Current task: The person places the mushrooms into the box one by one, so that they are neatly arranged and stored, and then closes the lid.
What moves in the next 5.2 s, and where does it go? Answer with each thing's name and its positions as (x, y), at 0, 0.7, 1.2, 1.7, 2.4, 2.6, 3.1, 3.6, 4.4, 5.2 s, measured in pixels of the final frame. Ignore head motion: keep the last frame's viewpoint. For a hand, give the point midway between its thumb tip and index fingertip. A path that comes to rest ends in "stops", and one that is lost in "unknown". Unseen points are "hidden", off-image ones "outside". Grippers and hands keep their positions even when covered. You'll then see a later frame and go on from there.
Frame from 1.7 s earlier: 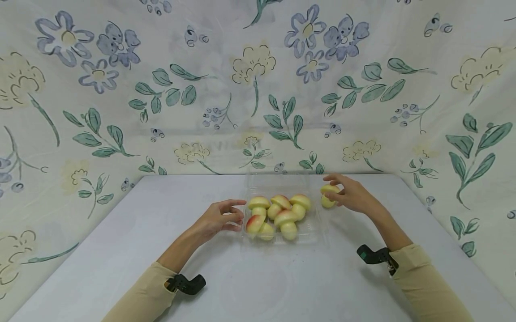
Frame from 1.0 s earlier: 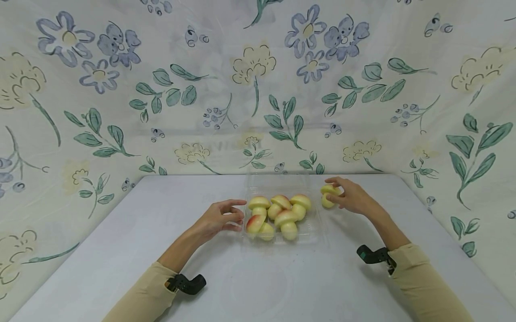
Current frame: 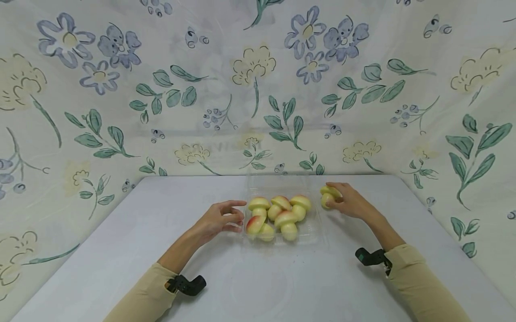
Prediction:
yellow mushroom with red-tinged cap: (329, 197) (334, 200) (335, 200) (335, 200) (334, 195) (334, 194) (330, 191) (323, 193) (315, 201) (305, 213)
right hand: (313, 193) (317, 196) (319, 197) (319, 197) (319, 194) (318, 193) (314, 191) (308, 193) (300, 200) (291, 212)

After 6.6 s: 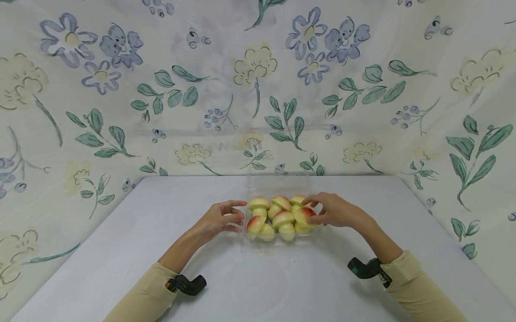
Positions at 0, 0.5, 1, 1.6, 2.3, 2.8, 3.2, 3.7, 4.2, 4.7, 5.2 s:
clear plastic box with hinged lid: (282, 216) (282, 216) (282, 216) (282, 216) (282, 216) (281, 212) (281, 206) stops
left hand: (233, 209) (233, 210) (233, 210) (233, 210) (233, 209) (230, 205) (228, 203) (227, 198) (227, 199) (228, 208) (229, 209)
right hand: (292, 213) (299, 200) (304, 190) (300, 184) (298, 176) (302, 165) (304, 169) (307, 181) (307, 196) (305, 205) (304, 207)

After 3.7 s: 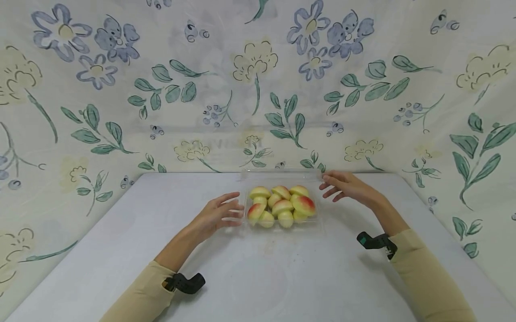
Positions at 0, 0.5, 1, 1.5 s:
left hand: (227, 197) (226, 197) (227, 206) (229, 207)
right hand: (308, 179) (307, 194) (305, 204) (304, 205)

